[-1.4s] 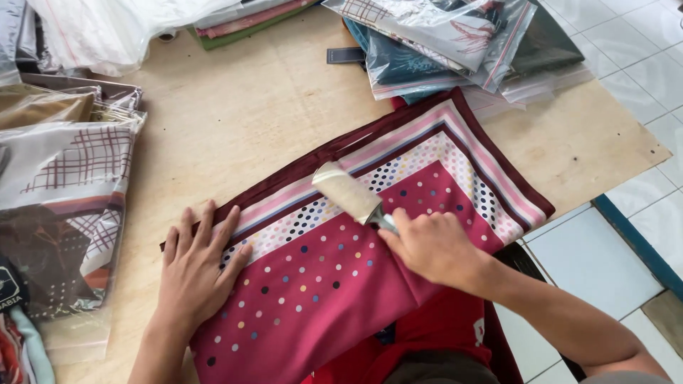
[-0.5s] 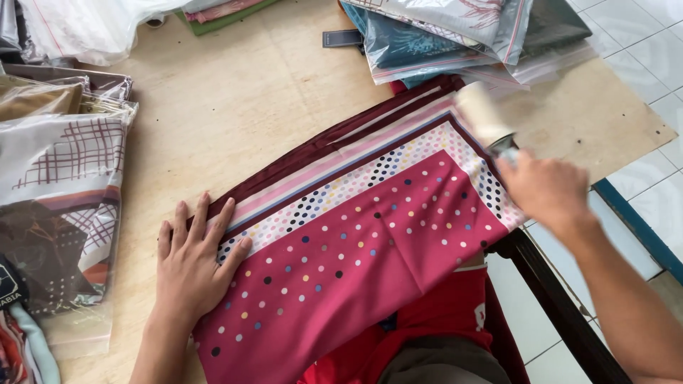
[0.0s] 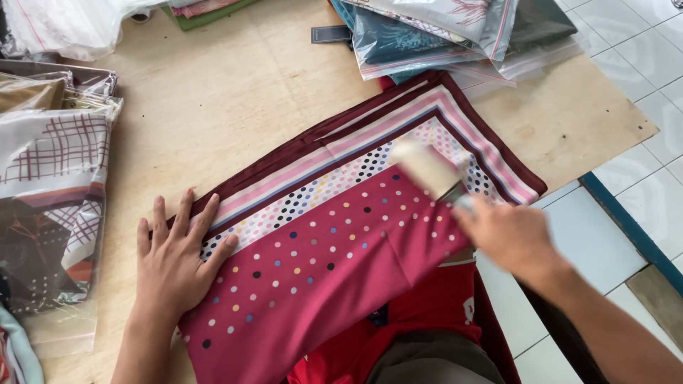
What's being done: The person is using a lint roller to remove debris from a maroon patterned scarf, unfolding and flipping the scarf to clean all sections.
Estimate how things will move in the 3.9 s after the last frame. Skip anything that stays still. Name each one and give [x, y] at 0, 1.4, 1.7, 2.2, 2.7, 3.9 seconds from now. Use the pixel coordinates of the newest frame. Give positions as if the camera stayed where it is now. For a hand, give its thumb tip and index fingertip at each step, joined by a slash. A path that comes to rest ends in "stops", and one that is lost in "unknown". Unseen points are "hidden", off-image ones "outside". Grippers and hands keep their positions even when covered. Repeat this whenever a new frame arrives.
lint roller with grey handle: [431, 173] [575, 180] [482, 185] [508, 131] [485, 101] [490, 92]
right hand: [457, 210]/[478, 215] [599, 219]/[603, 252] [518, 236]/[533, 242] [531, 185]/[553, 183] [502, 142]/[523, 150] [500, 132]/[523, 147]

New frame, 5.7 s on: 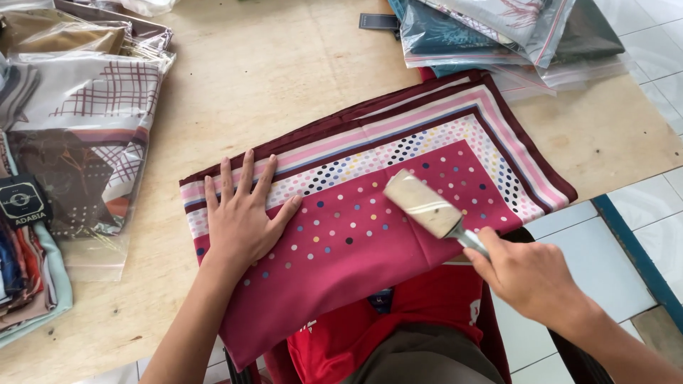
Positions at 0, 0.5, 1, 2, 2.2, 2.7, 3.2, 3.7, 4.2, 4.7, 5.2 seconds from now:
lint roller with grey handle: [428, 208] [453, 218] [573, 145] [313, 165] [205, 210] [363, 176] [214, 256] [171, 319] [269, 306] [337, 238] [199, 284]
left hand: [299, 199]/[274, 156] [294, 200]/[268, 155] [314, 196]/[284, 163] [320, 207]/[310, 219] [235, 242]/[226, 265] [373, 217]/[361, 232] [263, 283]/[257, 308] [221, 338]/[232, 369] [299, 343]/[295, 360] [350, 290]/[347, 304] [251, 309]/[251, 336]
right hand: [473, 247]/[490, 246] [500, 271]/[514, 263] [575, 213]/[552, 226] [398, 118]/[386, 88] [399, 119]/[387, 87] [399, 119]/[387, 86] [403, 116]/[391, 87] [405, 117]/[392, 87] stops

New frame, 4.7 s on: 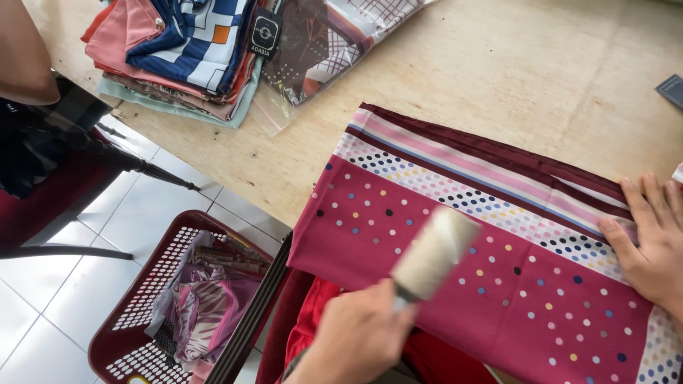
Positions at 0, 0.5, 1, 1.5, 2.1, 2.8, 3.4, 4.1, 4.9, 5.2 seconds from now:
lint roller with grey handle: [432, 259] [311, 191] [362, 187] [463, 183] [429, 149] [403, 114] [416, 147] [473, 173] [563, 175] [588, 203]
left hand: [402, 306]/[389, 312] [326, 243]/[308, 258] [363, 228]/[343, 238] [446, 223]/[425, 232] [420, 207]/[431, 215] [413, 223]/[367, 168] [416, 223]/[364, 165] [418, 224]/[355, 162] stops
right hand: [609, 220]/[627, 181] [610, 223]/[629, 183] [609, 221]/[630, 181] [609, 225]/[626, 184] [503, 231]/[480, 199] [435, 142]/[442, 127] [456, 161]/[461, 147] [525, 183]/[526, 165] [606, 209]/[614, 187] [639, 233]/[647, 213]

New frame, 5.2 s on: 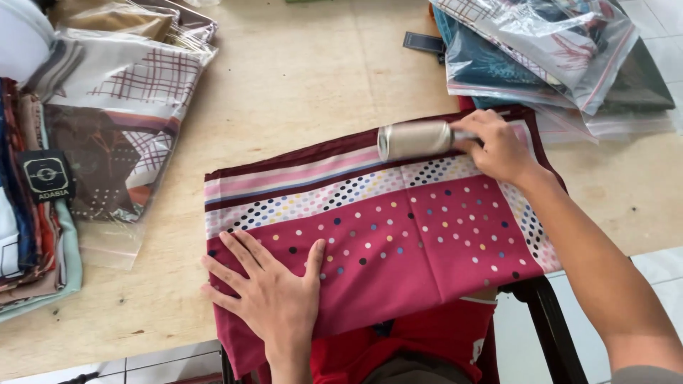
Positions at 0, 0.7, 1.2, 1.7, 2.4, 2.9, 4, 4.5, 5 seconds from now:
lint roller with grey handle: [420, 140] [476, 139] [529, 123] [575, 257] [519, 281] [435, 291] [393, 329] [396, 334] [399, 339]
left hand: [323, 244]/[234, 233] [321, 247]/[232, 234] [314, 243]/[231, 232] [319, 234]/[284, 201] [300, 227]/[284, 200] [270, 230]/[272, 195] [280, 210]/[274, 183] [284, 203]/[280, 177] [283, 205]/[280, 175]
right hand: [459, 139]/[453, 123] [517, 141]/[513, 124] [560, 146]/[568, 126] [621, 252]/[600, 235] [558, 255]/[534, 250] [491, 282]/[469, 266] [402, 346]/[394, 326] unknown

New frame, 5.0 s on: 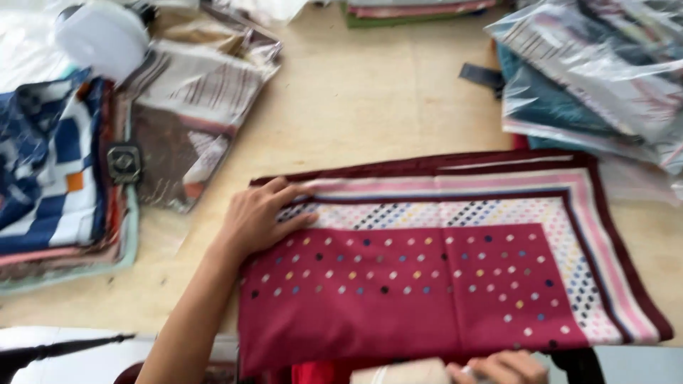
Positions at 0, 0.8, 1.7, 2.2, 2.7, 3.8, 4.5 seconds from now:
lint roller with grey handle: [406, 374] [271, 383] [325, 309] [307, 189] [339, 296] [388, 230] [437, 275]
left hand: [313, 215]/[317, 186] [299, 196]/[308, 186] [270, 339]/[233, 249] [274, 332]/[225, 258] [290, 309]/[223, 246] [402, 357]/[433, 331] [465, 353]/[502, 338]
right hand: [460, 369]/[451, 366] [329, 354]/[315, 344] [379, 311]/[365, 284] [350, 195]/[341, 176] [392, 300]/[379, 274] [437, 225]/[422, 210] [492, 274]/[474, 254]

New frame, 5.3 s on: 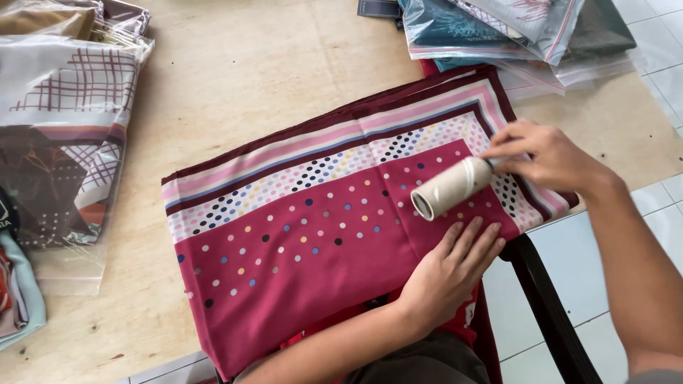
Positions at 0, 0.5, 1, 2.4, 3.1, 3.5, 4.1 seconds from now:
lint roller with grey handle: [457, 185] [449, 120] [467, 84] [436, 172] [535, 164] [512, 169] [521, 138]
left hand: [472, 285]/[502, 240] [499, 306]/[521, 239] [503, 286]/[534, 238] [376, 235]/[339, 195] stops
right hand: [501, 170]/[482, 156] [493, 123]/[486, 98] [502, 101]/[503, 83] [470, 217]/[477, 200] [553, 212]/[564, 207] [545, 207]/[550, 196] [539, 188]/[549, 176]

